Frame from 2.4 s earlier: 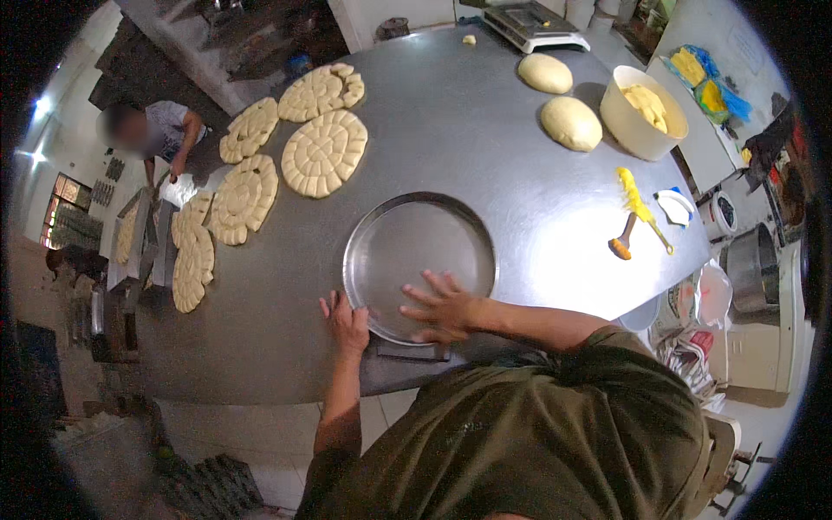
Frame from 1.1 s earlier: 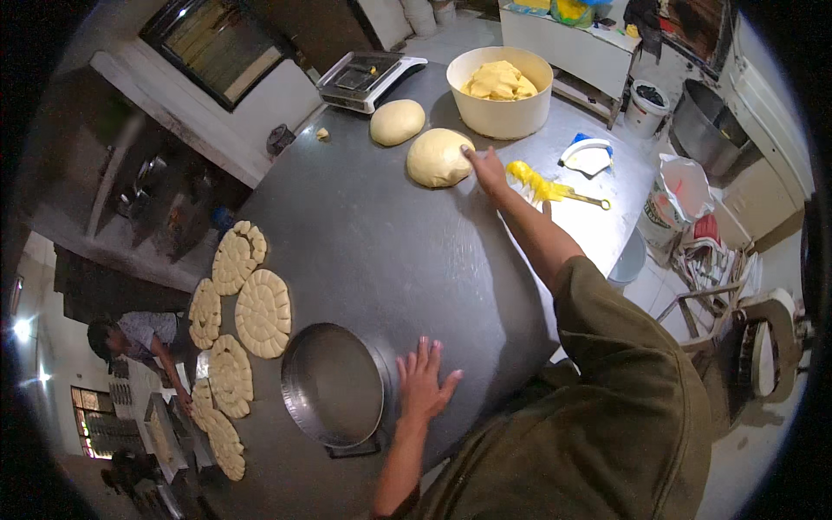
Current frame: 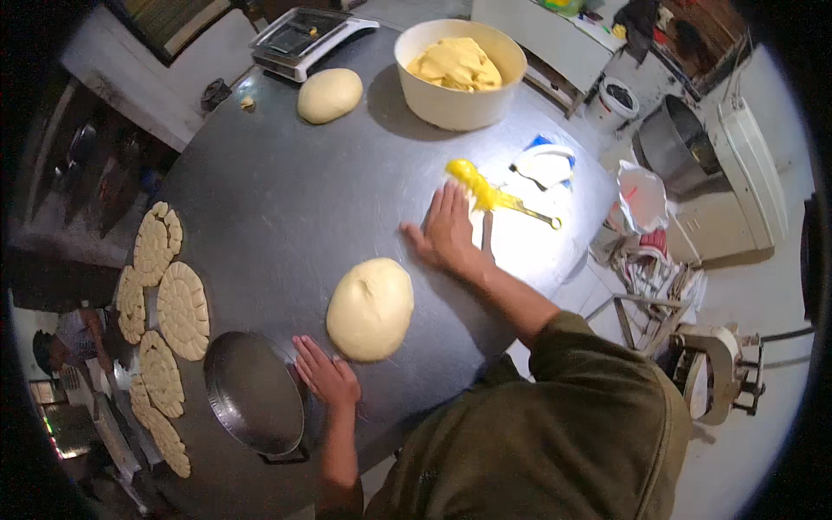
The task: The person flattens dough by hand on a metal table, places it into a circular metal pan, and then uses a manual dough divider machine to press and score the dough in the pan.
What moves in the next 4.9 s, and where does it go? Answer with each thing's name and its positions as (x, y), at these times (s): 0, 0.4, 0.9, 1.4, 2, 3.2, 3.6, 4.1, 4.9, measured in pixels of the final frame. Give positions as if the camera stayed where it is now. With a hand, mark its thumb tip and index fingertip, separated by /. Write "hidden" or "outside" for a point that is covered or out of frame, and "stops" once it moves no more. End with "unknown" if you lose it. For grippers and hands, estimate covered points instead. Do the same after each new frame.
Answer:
large piece of dough: (370, 309) (370, 309) (376, 316) (368, 330) (382, 252) (384, 372) (379, 364) (367, 352) (366, 346)
left hand: (338, 360)/(303, 341) (344, 358)/(307, 342) (337, 360)/(301, 342) (336, 351)/(300, 335) (330, 390)/(314, 373) (400, 386)/(353, 339) (412, 348)/(364, 293) (410, 390)/(352, 348) (352, 343)/(303, 315)
right hand: (404, 224)/(437, 195) (298, 94)/(313, 84) (377, 373)/(351, 348) (348, 349)/(357, 339) (380, 287)/(371, 269) (352, 397)/(324, 364) (357, 357)/(329, 322) (366, 402)/(337, 358) (330, 320)/(314, 280)

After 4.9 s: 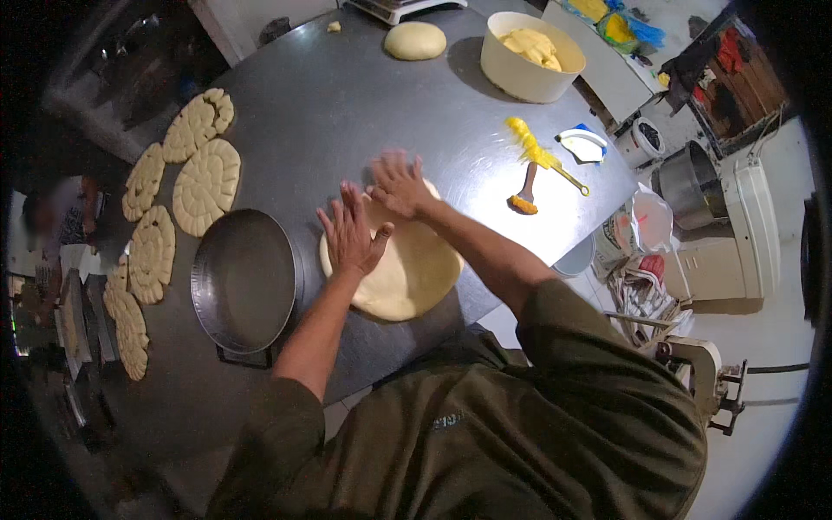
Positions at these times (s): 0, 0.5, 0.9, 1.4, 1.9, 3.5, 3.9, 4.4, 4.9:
large piece of dough: (393, 253) (394, 262) (394, 261) (389, 264) (391, 259) (330, 315) (221, 269) (259, 298) (290, 329)
left hand: (391, 234)/(349, 199) (434, 317)/(394, 268) (462, 362)/(446, 302) (450, 358)/(440, 301) (372, 226)/(356, 200) (277, 340)/(276, 318) (218, 325)/(206, 308) (307, 355)/(304, 323) (366, 396)/(357, 346)
right hand: (372, 211)/(369, 169) (409, 239)/(427, 199) (325, 307)/(334, 250) (341, 236)/(357, 200) (394, 215)/(407, 183) (378, 290)/(367, 284) (275, 248)/(261, 247) (249, 291)/(252, 260) (245, 352)/(248, 322)

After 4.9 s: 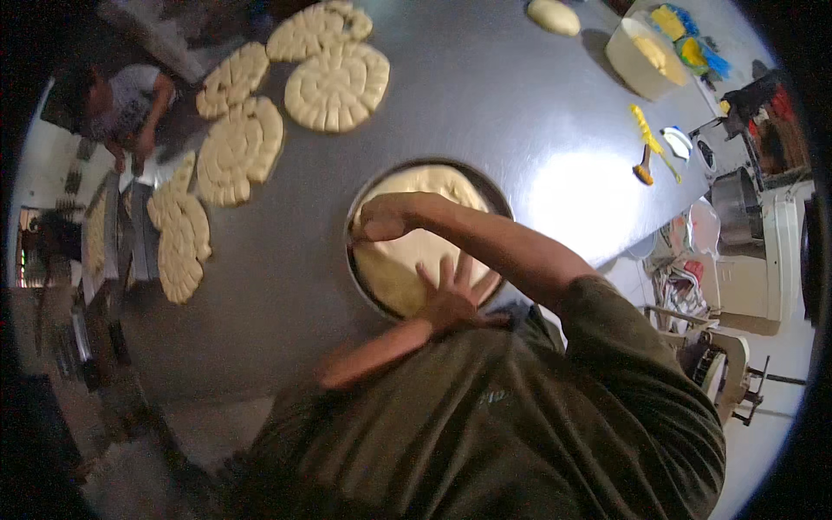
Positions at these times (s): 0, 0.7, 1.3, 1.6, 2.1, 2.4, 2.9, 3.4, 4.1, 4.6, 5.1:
round metal pan with handle: (429, 239) (429, 239) (429, 239) (429, 239) (429, 239) (429, 239) (429, 239) (429, 239) (429, 239) (436, 228) (457, 213)
large piece of dough: (426, 243) (416, 242) (409, 234) (421, 237) (414, 239) (428, 238) (423, 235) (423, 233) (425, 230) (432, 226) (456, 214)
left hand: (507, 322)/(492, 271) (411, 208)/(388, 167) (464, 305)/(451, 251) (497, 314)/(490, 266) (494, 310)/(479, 267) (419, 203)/(404, 196) (446, 248)/(445, 198) (484, 320)/(482, 279) (430, 316)/(405, 269) (391, 284)/(353, 257) (415, 281)/(388, 266)
right hand: (362, 265)/(359, 235) (398, 179)/(402, 152) (414, 184)/(413, 165) (366, 242)/(367, 221) (351, 246)/(357, 202) (418, 181)/(409, 165) (460, 210)/(471, 195) (391, 241)/(388, 220) (435, 234)/(420, 204) (453, 285)/(468, 270) (553, 241)/(552, 248)

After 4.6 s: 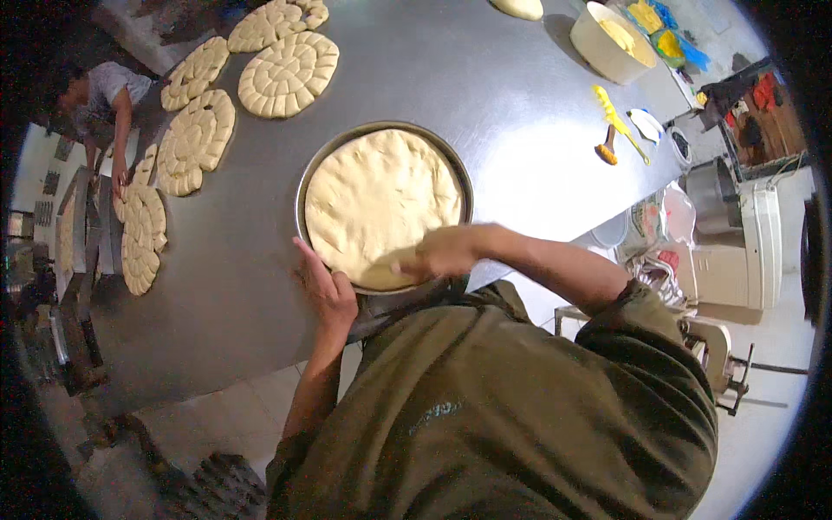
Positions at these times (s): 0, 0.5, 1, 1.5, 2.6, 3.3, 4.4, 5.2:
round metal pan with handle: (383, 208) (411, 196) (448, 209) (604, 373) (664, 371) hidden (681, 384) (681, 384)
large piece of dough: (383, 208) (410, 197) (446, 208) (602, 371) hidden hidden hidden hidden
long dark lever of the dough divider: hidden hidden hidden (763, 375) (763, 375) (782, 389) hidden (748, 443)
white and black swivel handle of the dough divider: (746, 377) (746, 377) (746, 377) (746, 377) (746, 377) (746, 377) (735, 393) (771, 396)
left hand: (336, 266)/(299, 237) (363, 264)/(338, 249) (355, 257)/(325, 223) (348, 231)/(315, 202) (483, 234)/(502, 200) (736, 377)/(739, 367) (740, 383)/(736, 360) unknown
right hand: (396, 267)/(418, 254) (512, 227)/(512, 234) (502, 263)/(495, 277) (585, 403)/(579, 401) (662, 402)/(647, 383) unknown

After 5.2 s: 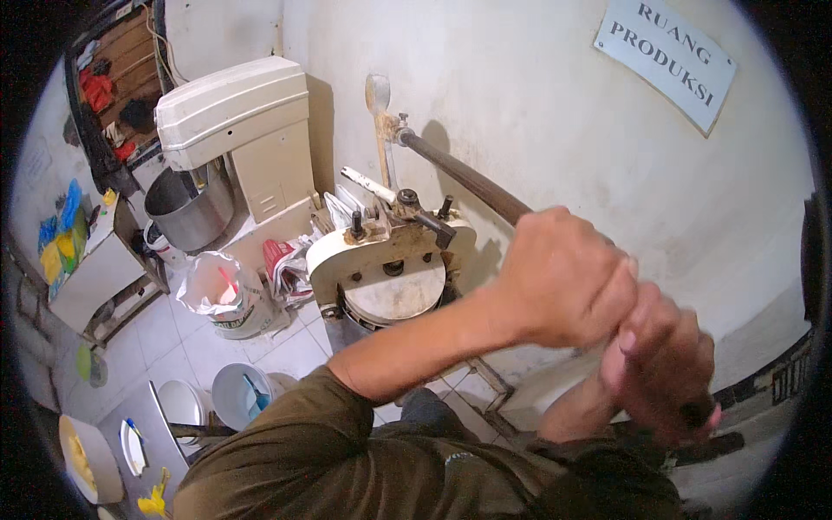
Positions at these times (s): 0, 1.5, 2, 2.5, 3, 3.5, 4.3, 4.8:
round metal pan with handle: (397, 321) (397, 321) (387, 329) (404, 344) (424, 360) (395, 397) outside hidden
large piece of dough: hidden hidden (386, 338) (404, 350) (425, 362) (393, 401) (154, 516) hidden
long dark lever of the dough divider: (520, 214) (374, 99) (420, 149) (420, 149) hidden hidden hidden hidden
white and black swivel handle of the dough divider: (398, 201) (385, 203) (380, 179) (428, 137) stops
left hand: (620, 271)/(586, 282) (354, 217)/(339, 203) (361, 214)/(349, 191) (365, 318)/(329, 265) outside outside outside outside
right hand: (698, 418)/(680, 383) (361, 94)/(372, 77) (409, 341)/(409, 341) (444, 369)/(439, 358) (498, 359)/(479, 351) (429, 331)/(424, 331) unknown

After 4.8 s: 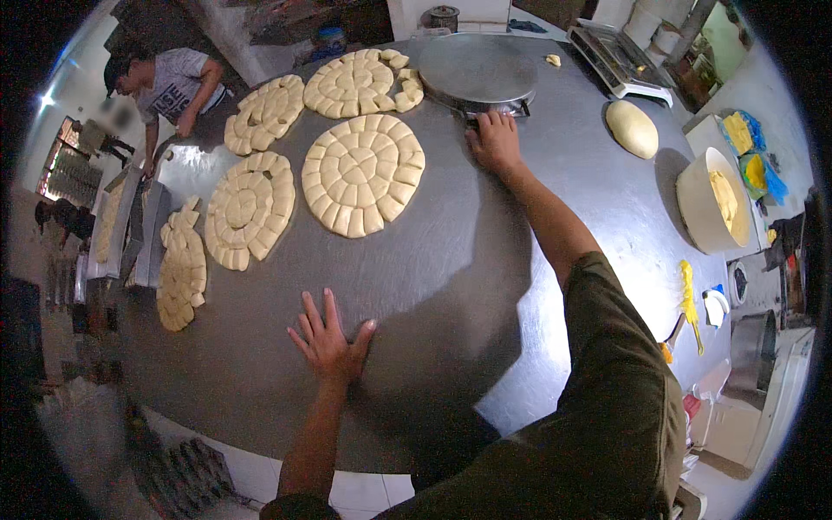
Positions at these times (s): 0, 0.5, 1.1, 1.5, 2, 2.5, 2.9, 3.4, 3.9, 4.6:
round metal pan with handle: (477, 73) (463, 76) (575, 77) (484, 293) (372, 296) (400, 338) stops
smooth dough ball: (632, 129) (632, 129) (632, 129) (632, 129) (632, 129) (632, 129) (618, 133) (628, 163) (612, 285) (559, 405)
left hand: (372, 324)/(324, 293) (367, 328)/(322, 300) (368, 326)/(320, 296) (352, 319)/(323, 294) (307, 312)/(300, 290) (556, 381)/(557, 335) (568, 397)/(561, 349) (589, 374)/(576, 323) (558, 356)/(543, 317) (543, 383)/(505, 323)
right hand: (467, 125)/(478, 115) (448, 126)/(463, 123) (598, 106)/(590, 119) (571, 326)/(564, 354) (557, 359)/(599, 332) (643, 167)/(640, 168) (643, 111)/(631, 124) (643, 158)/(618, 145) (648, 216)/(638, 244) (591, 341)/(624, 305)

